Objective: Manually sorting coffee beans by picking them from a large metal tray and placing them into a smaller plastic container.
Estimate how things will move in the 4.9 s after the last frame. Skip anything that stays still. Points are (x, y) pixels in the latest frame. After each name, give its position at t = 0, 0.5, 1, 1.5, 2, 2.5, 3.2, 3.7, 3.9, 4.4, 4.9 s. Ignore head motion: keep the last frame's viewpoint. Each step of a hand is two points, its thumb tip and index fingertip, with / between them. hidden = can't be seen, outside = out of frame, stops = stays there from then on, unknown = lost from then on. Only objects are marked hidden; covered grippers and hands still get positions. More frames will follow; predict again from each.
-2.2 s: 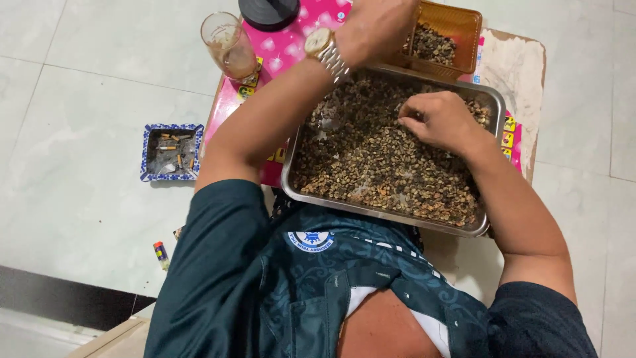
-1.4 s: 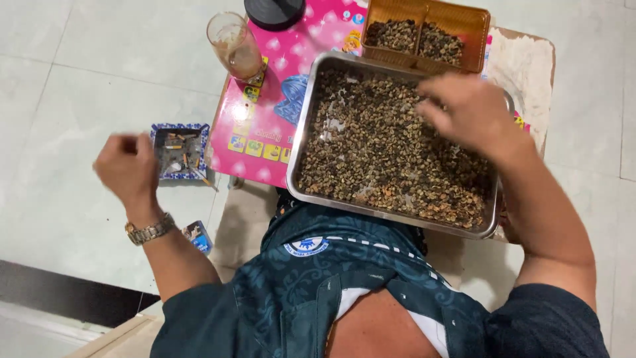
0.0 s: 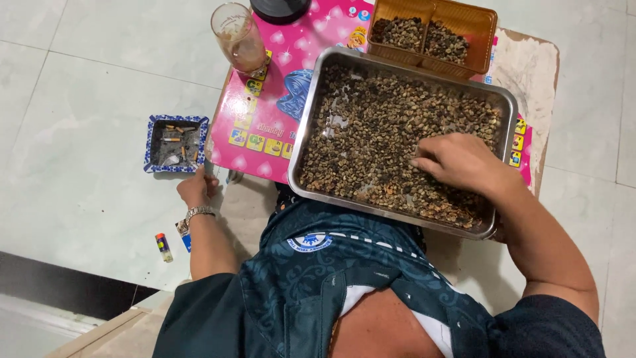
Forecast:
lit cigarette: (207, 171) (186, 158) (17, 138) outside (307, 348) (326, 331) (316, 325) (140, 152) (190, 163) (201, 172) (202, 175)
left hand: (199, 168)/(206, 177) (187, 166)/(189, 174) (26, 168)/(4, 132) outside (357, 351)/outside (422, 336)/(405, 350) (378, 326)/(377, 346) (161, 149)/(154, 147) (197, 171)/(194, 167) (211, 180)/(205, 177) (166, 154)/(160, 159)
right hand: (418, 160)/(425, 162) (422, 156)/(426, 154) (424, 146)/(432, 142) (418, 147)/(424, 131) (410, 157)/(420, 121) (416, 157)/(427, 121) (421, 154)/(441, 132) (420, 152)/(434, 132) (422, 152)/(436, 132) (422, 152)/(433, 134) (418, 141)/(429, 116)

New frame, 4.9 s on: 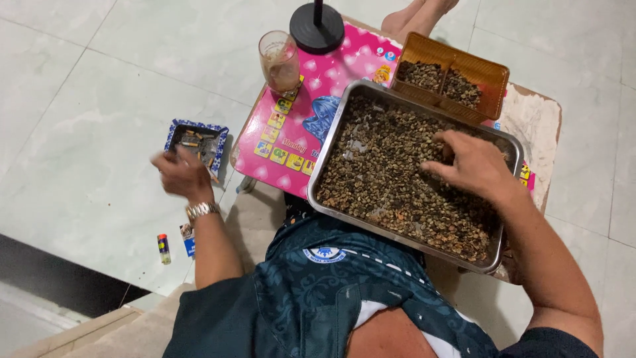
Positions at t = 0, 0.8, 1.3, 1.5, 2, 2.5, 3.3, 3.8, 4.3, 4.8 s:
left hand: (180, 151)/(173, 155) (407, 145)/(401, 142) (422, 118)/(416, 115) (415, 120)/(413, 121) (407, 135)/(405, 131) (411, 144)/(406, 137) (414, 122)/(411, 117) (419, 132)/(405, 125) (411, 132)/(415, 129) (404, 150)/(405, 143)
right hand: (425, 165)/(437, 143) (430, 144)/(426, 140) (455, 130)/(440, 124) (454, 138)/(437, 133) (430, 151)/(430, 146) (445, 125)/(446, 141) (433, 139)/(439, 146) (433, 137)/(440, 145) (446, 129)/(444, 127) (425, 157)/(427, 152)

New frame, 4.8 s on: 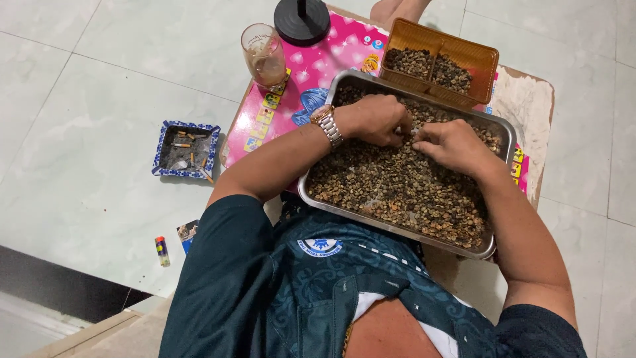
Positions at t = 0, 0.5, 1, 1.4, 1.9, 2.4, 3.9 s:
left hand: (398, 143)/(398, 136) (402, 134)/(398, 135) (397, 139)/(395, 138) (410, 131)/(395, 130) (406, 108)/(405, 115) (433, 71)/(435, 58) (404, 131)/(397, 134)
right hand: (418, 149)/(420, 144) (438, 122)/(440, 129) (417, 150)/(415, 139) (421, 144)/(424, 138) (420, 146)/(425, 144) (425, 137)/(430, 133) (421, 139)/(418, 137)

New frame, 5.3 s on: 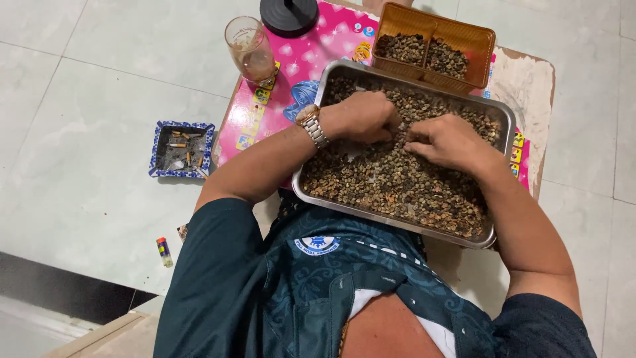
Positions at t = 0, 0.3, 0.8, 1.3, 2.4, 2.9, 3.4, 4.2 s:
left hand: (387, 137)/(387, 133) (394, 130)/(394, 125) (394, 101)/(397, 108) (384, 138)/(385, 134) (396, 133)/(392, 124) (394, 137)/(391, 126) (386, 143)/(388, 133) (395, 122)/(387, 118)
right hand: (413, 147)/(414, 144) (413, 141)/(416, 137) (432, 118)/(418, 115) (410, 145)/(411, 141) (446, 91)/(447, 102) (470, 51)/(460, 40) (410, 153)/(409, 145) (411, 132)/(416, 128)

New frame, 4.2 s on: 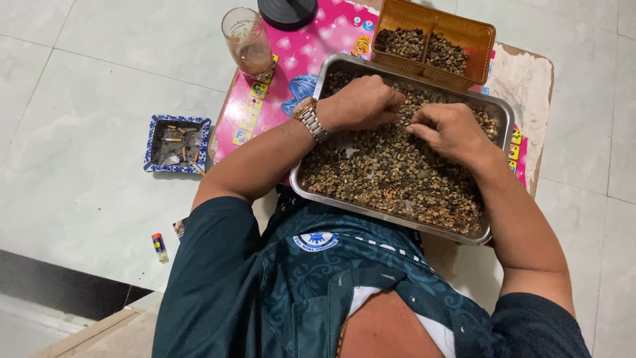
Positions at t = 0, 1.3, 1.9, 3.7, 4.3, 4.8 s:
left hand: (396, 118)/(387, 114) (389, 129)/(391, 112) (395, 118)/(391, 115) (273, 231)/(273, 228) (272, 213)/(280, 204) (277, 206)/(277, 204)
right hand: (411, 128)/(416, 124) (444, 68)/(443, 52) (410, 125)/(414, 123) (540, 47)/(547, 32) (405, 273)/(418, 290) (383, 258)/(385, 271)

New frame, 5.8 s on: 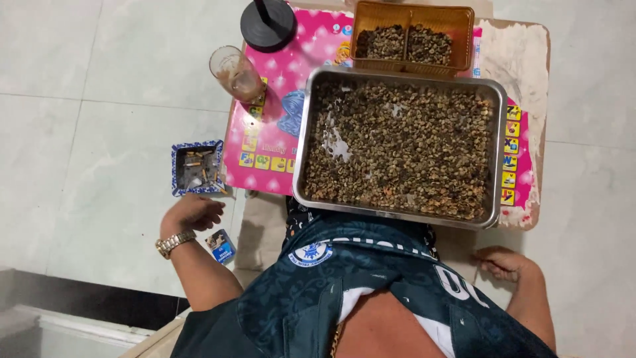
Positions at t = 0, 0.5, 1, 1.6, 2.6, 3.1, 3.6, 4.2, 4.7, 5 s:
left hand: (222, 205)/(219, 214) (336, 179)/(352, 143) (375, 147)/(378, 144) (393, 121)/(380, 129) (391, 114)/(387, 112) (391, 106)/(387, 103) (398, 94)/(392, 103) (382, 120)/(381, 114) (386, 107)/(383, 105) (381, 123)/(376, 116)
right hand: (476, 253)/(473, 263) (512, 158)/(537, 125) (411, 148)/(406, 143) (404, 119)/(398, 113) (402, 114)/(401, 114) (402, 114)/(403, 112) (403, 118)/(403, 113) (400, 117)/(407, 119) (404, 107)/(400, 114) (414, 103)/(400, 106)

